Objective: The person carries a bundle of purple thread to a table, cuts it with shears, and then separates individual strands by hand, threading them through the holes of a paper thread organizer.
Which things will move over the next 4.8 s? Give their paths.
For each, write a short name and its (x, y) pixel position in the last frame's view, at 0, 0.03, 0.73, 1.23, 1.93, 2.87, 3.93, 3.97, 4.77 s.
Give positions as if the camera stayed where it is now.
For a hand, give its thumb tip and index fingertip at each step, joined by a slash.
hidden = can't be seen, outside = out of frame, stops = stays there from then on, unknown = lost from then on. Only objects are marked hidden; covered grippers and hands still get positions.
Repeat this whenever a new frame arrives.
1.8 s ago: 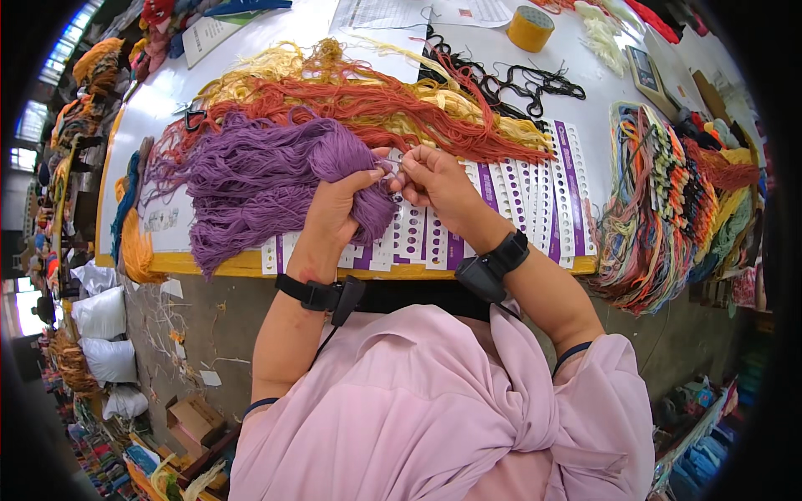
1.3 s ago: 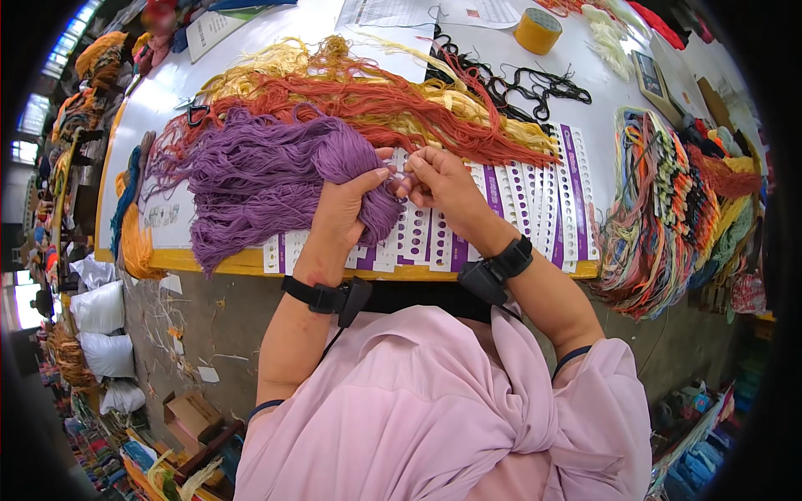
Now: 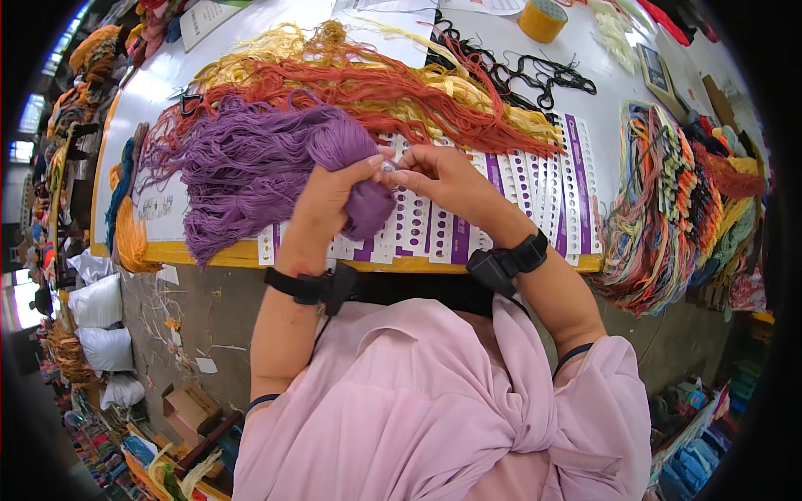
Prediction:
purple thread bundle: (283, 165) (279, 166) (220, 168) (283, 147) (287, 147) (292, 143) (285, 145) (285, 146) (276, 152)
purple thread strand: hidden hidden (620, 158) (521, 144) (520, 142) (518, 147) hidden hidden hidden
left hand: (374, 161)/(381, 147) (368, 165)/(376, 153) (127, 145)/(128, 132) (395, 142)/(392, 144) (397, 156)/(397, 158) (399, 152)/(397, 151) (358, 123)/(383, 119) (359, 124)/(384, 119) (365, 149)/(375, 130)
right hand: (404, 163)/(405, 176) (405, 166)/(408, 177) (672, 142)/(669, 138) (426, 152)/(428, 154) (408, 145)/(413, 143) (409, 145)/(415, 163) (380, 143)/(382, 145) (372, 149)/(376, 155) (390, 148)/(387, 161)

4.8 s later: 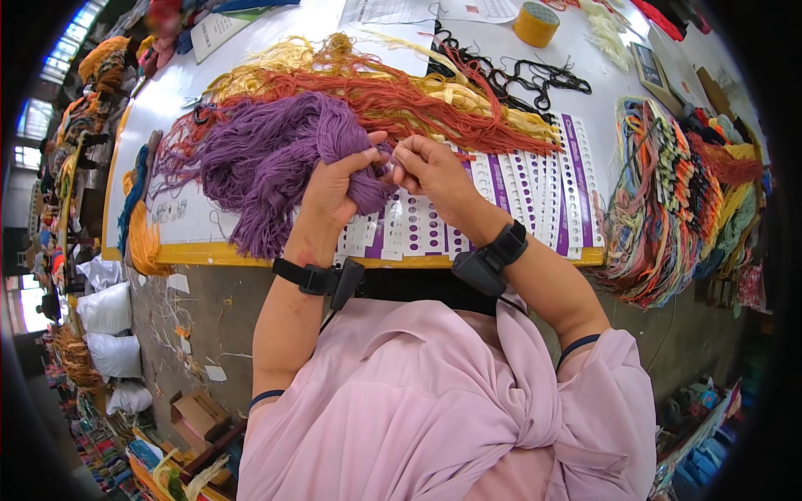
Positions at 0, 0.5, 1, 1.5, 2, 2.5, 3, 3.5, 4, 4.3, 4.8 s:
purple thread bundle: (288, 155) (289, 156) (288, 157) (294, 156) (290, 158) (292, 159) (290, 158) (251, 161) (267, 138) (306, 142) (311, 146)
purple thread strand: hidden hidden hidden hidden hidden hidden hidden (461, 134) (570, 156) (542, 150) (543, 149)
left hand: (372, 152)/(381, 135) (374, 149)/(383, 134) (375, 165)/(380, 138) (382, 162)/(384, 138) (376, 166)/(380, 142) (377, 166)/(383, 143) (374, 172)/(379, 153) (152, 145)/(163, 132) (334, 105)/(343, 109) (412, 147)/(415, 152) (422, 164)/(417, 161)
right hand: (395, 151)/(393, 163) (388, 167)/(392, 171) (396, 165)/(397, 167) (398, 171)/(399, 174) (403, 166)/(403, 167) (405, 166)/(399, 173) (403, 164)/(401, 168) (591, 118)/(590, 123) (472, 151)/(475, 148) (448, 166)/(441, 161) (439, 153)/(440, 154)

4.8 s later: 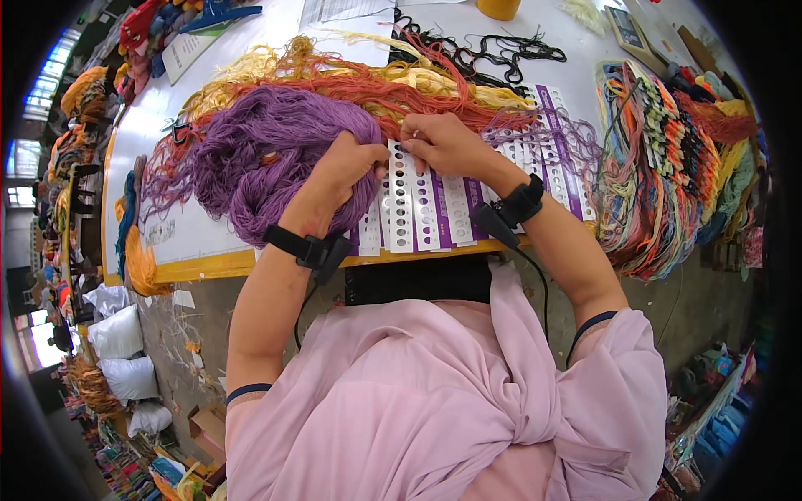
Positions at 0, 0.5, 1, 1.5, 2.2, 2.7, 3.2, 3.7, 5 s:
purple thread bundle: (278, 153) (277, 152) (283, 151) (255, 146) (271, 154) (269, 158) stops
purple thread strand: (516, 124) (513, 126) (513, 134) (339, 133) hidden hidden hidden hidden hidden
left hand: (391, 155)/(386, 153) (376, 158)/(374, 157) (390, 156)/(392, 155) (216, 90)/(222, 86) (349, 134)/(371, 130) (358, 152)/(357, 137) (366, 158)/(361, 138) (364, 159)/(362, 133) (360, 155)/(361, 134)
right hand: (407, 142)/(409, 143) (408, 151)/(410, 147) (404, 158)/(411, 157) (413, 156)/(416, 158) (380, 142)/(378, 141) (381, 149)/(378, 158) (383, 153)/(379, 168) stops

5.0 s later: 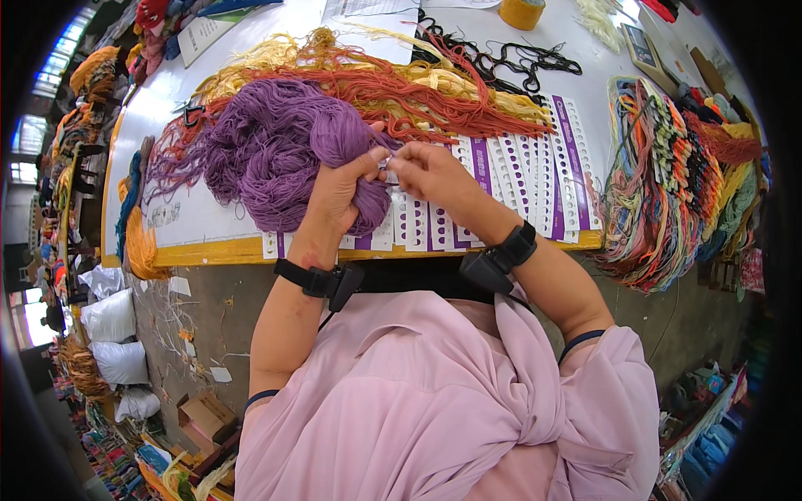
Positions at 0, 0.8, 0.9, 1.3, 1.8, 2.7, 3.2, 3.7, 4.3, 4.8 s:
purple thread bundle: (286, 148) (287, 148) (277, 145) (240, 161) (293, 144) (309, 137) (314, 133) (314, 133) stops
purple thread strand: hidden (389, 122) (385, 139) (482, 107) (525, 108) (528, 115) (535, 118) stops
left hand: (379, 149)/(380, 128) (357, 141)/(367, 136) (331, 143)/(354, 142) (128, 155)/(137, 139) (394, 129)/(402, 136) (414, 148)/(408, 147) (407, 131)/(414, 132) (408, 135)/(421, 134) (412, 152)/(414, 156) (417, 147)/(421, 143)
right hand: (400, 151)/(395, 164) (410, 131)/(409, 137) (416, 155)/(418, 160) (669, 127)/(665, 119) (455, 140)/(456, 142) (443, 146)/(447, 141) (444, 157)/(448, 153) (448, 150)/(450, 164) (445, 147)/(451, 161) (441, 144)/(448, 159)

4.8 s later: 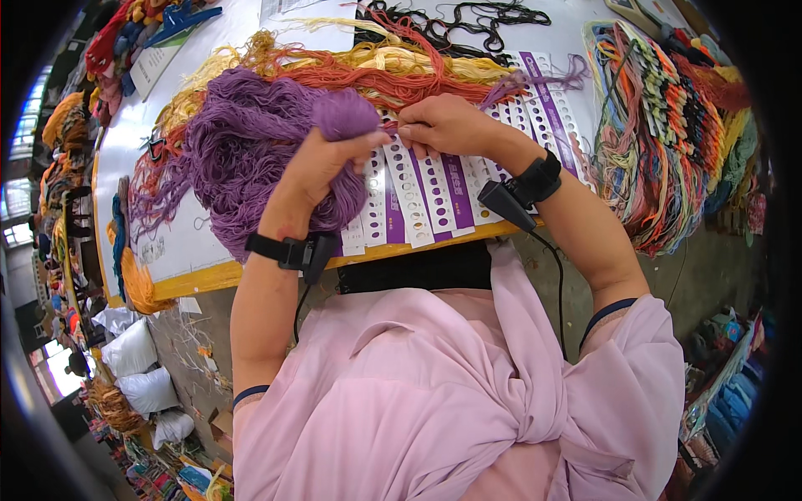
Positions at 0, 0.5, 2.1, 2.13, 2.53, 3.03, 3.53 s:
purple thread bundle: (269, 150) (247, 146) (205, 169) (211, 170) (243, 175) stops
purple thread strand: (504, 88) (344, 142) (333, 148) (333, 148) hidden hidden hidden
left hand: (374, 138)/(379, 132) (254, 131)/(262, 124) (193, 115)/(220, 114) (229, 115)/(260, 114) (302, 139)/(336, 128) (312, 146)/(336, 134) (296, 148)/(332, 131)
right hand: (401, 129)/(412, 144) (400, 130)/(412, 149) (401, 140)/(402, 141) (399, 138)/(401, 138) (346, 154)/(349, 160) (367, 151)/(366, 160) (346, 179)/(346, 178)

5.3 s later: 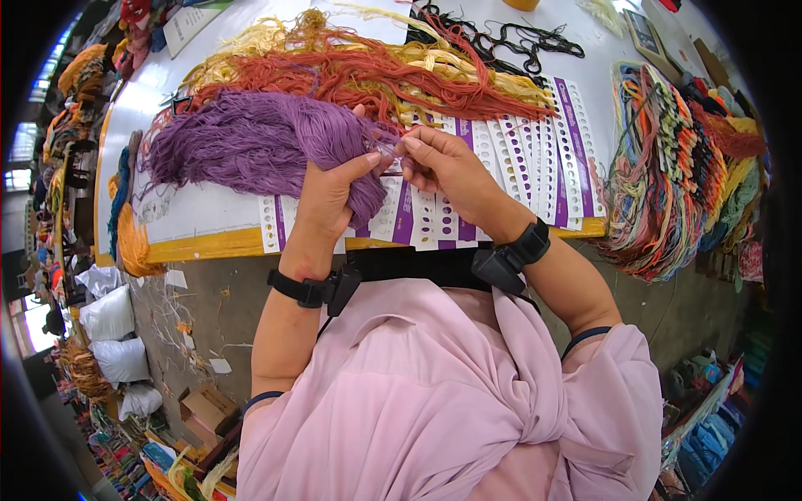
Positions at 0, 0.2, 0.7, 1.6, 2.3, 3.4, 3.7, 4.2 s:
purple thread bundle: (276, 143) (278, 143) (279, 142) (226, 161) (297, 127) (302, 122) stops
purple thread strand: hidden hidden hidden (431, 80) (548, 115) stops
left hand: (379, 156)/(364, 112) (383, 156)/(364, 112) (387, 157)/(367, 114) (153, 171)/(153, 177) (415, 131)/(421, 140) (410, 120)/(415, 121) (412, 122)/(419, 128) (417, 135)/(411, 138)
right hand: (408, 142)/(399, 151) (400, 152)/(397, 160) (397, 155)/(396, 161) (582, 59)/(584, 65) (462, 138)/(462, 142) (453, 149)/(458, 143) stops

